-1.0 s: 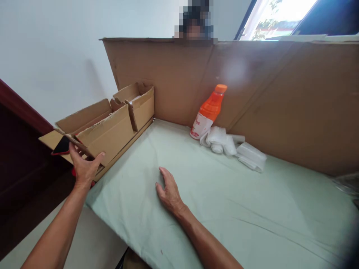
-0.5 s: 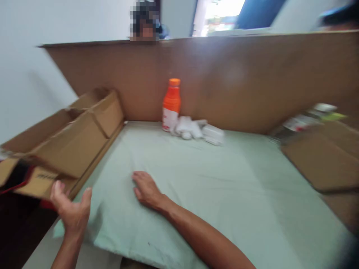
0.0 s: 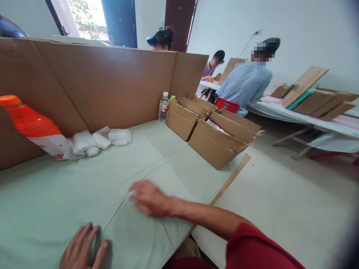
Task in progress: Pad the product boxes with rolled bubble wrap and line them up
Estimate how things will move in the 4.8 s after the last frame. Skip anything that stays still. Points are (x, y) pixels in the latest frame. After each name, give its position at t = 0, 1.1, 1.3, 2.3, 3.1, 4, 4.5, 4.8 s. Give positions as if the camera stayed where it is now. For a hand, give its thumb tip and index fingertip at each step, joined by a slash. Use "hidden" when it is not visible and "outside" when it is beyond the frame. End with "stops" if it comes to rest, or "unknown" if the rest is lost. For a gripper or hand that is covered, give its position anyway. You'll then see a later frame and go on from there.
small cardboard box with snack pouches: (216, 144) (216, 144) (137, 190) (90, 175) (89, 174) (84, 165) stops
bubble wrap strip: (120, 135) (120, 135) (120, 135) (120, 135) (154, 158) (161, 162) stops
bubble wrap strip: hidden hidden hidden hidden (124, 136) (124, 136) (143, 136) (152, 166)
left hand: (100, 246)/(98, 225) (103, 254)/(77, 237) (102, 245)/(87, 230) (90, 200)/(75, 201) (82, 208)/(57, 203) (90, 192)/(71, 192) (78, 200)/(55, 198) (86, 230)/(66, 218)
right hand: (136, 204)/(131, 201) (179, 189)/(171, 187) (176, 194)/(171, 186) (136, 136)/(126, 131) (154, 147)/(159, 152) (130, 143)/(124, 138) (148, 125)/(150, 127) (154, 136)/(155, 136)

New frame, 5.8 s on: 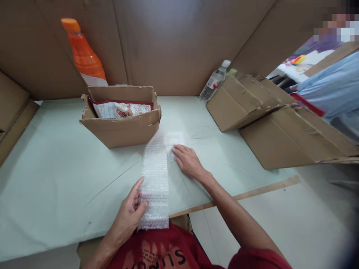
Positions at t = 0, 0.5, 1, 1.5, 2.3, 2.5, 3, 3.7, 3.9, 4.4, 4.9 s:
bubble wrap strip: (155, 183) (162, 189) (159, 164) (159, 165) (159, 164) (160, 170) (158, 173) (157, 169) (149, 180) (151, 189) (134, 84)
left hand: (149, 200)/(142, 179) (157, 207)/(159, 197) (146, 201)/(145, 190) (149, 188)/(151, 175) (151, 189)/(158, 184) (153, 196)/(158, 193) (154, 191)/(157, 182) (144, 184)/(136, 170) (146, 191)/(141, 175) (149, 191)/(148, 185) (101, 132)/(104, 116)
right hand: (177, 155)/(172, 149) (184, 202)/(176, 186) (170, 173)/(174, 158) (169, 170)/(168, 161) (167, 191)/(164, 178) (169, 189)/(164, 185) (167, 192)/(162, 188) (164, 181)/(160, 174) (157, 187)/(154, 181) (155, 192)/(154, 185) (146, 88)/(147, 87)

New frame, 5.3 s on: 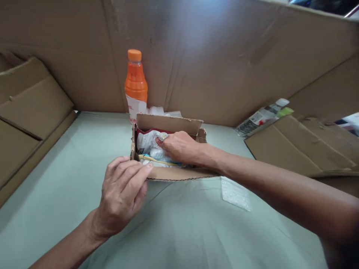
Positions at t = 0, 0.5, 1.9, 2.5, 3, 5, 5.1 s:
small cardboard box with snack pouches: (168, 151) (167, 149) (70, 108) (62, 113) stops
small cardboard box with white carton: (283, 148) (283, 148) (283, 148) (283, 148) (283, 148) (172, 178) (152, 171)
left hand: (141, 177)/(151, 166) (132, 179)/(121, 155) (80, 143)/(72, 134) (81, 153)/(72, 139) (117, 177)/(113, 169) (146, 210)/(132, 176) (122, 196)/(117, 176)
right hand: (166, 147)/(164, 149) (223, 173)/(221, 162) (82, 138)/(95, 125) (87, 174)/(94, 160) (199, 188)/(195, 182) (210, 205)/(207, 191) (193, 200)/(188, 188)

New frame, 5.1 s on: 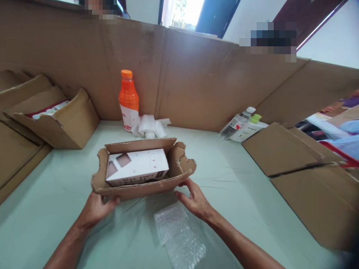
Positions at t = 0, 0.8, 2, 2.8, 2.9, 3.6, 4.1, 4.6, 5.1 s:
small cardboard box with white carton: (143, 170) (130, 170) (141, 154) (151, 141) (150, 144) stops
bubble wrap strip: (179, 234) (179, 234) (179, 234) (179, 234) (179, 234) (179, 234) (179, 234) (179, 234) (175, 241)
bubble wrap strip: (164, 123) (167, 116) (208, 163) (201, 162) (200, 164) (208, 211) (202, 213) (188, 187) (192, 190)
left hand: (115, 192)/(111, 175) (102, 188)/(102, 173) (127, 179)/(116, 167) (131, 163)/(118, 149) (130, 164)/(117, 151) (147, 239)/(140, 214) (169, 241)/(165, 217) (183, 209)/(181, 198) (164, 247)/(168, 227)
right hand: (178, 192)/(174, 183) (172, 128)/(173, 119) (169, 177)/(168, 163) (197, 160)/(199, 158) (196, 165)/(198, 162) (203, 244)/(194, 229) (214, 204)/(210, 192) (191, 164)/(189, 157) (195, 226)/(189, 211)

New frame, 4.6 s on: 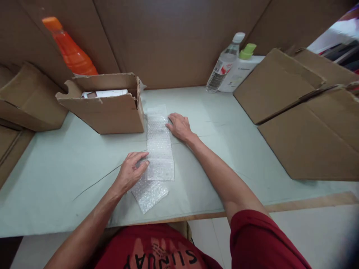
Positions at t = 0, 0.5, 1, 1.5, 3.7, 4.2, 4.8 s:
bubble wrap strip: (149, 192) (149, 187) (136, 181) (126, 192) (111, 183) (113, 168) (113, 174)
left hand: (147, 162)/(150, 155) (134, 191)/(137, 177) (119, 185)/(125, 178) (103, 176)/(112, 174) (94, 165)/(92, 151) (92, 165)/(92, 156) (91, 168)/(95, 165)
right hand: (168, 125)/(167, 119) (163, 175)/(159, 165) (142, 203)/(136, 195) (130, 213)/(128, 213) unknown

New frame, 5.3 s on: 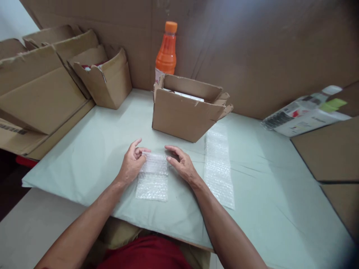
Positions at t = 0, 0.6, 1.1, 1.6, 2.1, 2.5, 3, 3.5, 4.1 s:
bubble wrap strip: (153, 176) (156, 166) (153, 162) (154, 164) (155, 162) (145, 157) (150, 159) (239, 169) hidden
left hand: (149, 155)/(142, 140) (153, 158)/(152, 149) (148, 153)/(146, 153) (151, 158)/(147, 155) (146, 149)/(147, 147) (142, 150)/(138, 140) (151, 150)/(147, 142) (200, 195)/(208, 185) (194, 215)/(210, 207)
right hand: (168, 158)/(163, 149) (168, 155)/(170, 154) (163, 161)/(165, 160) (170, 155)/(165, 152) (166, 157)/(165, 153) (173, 152)/(171, 150) (169, 154)/(168, 150) (247, 168)/(240, 166) (230, 128)/(228, 125)

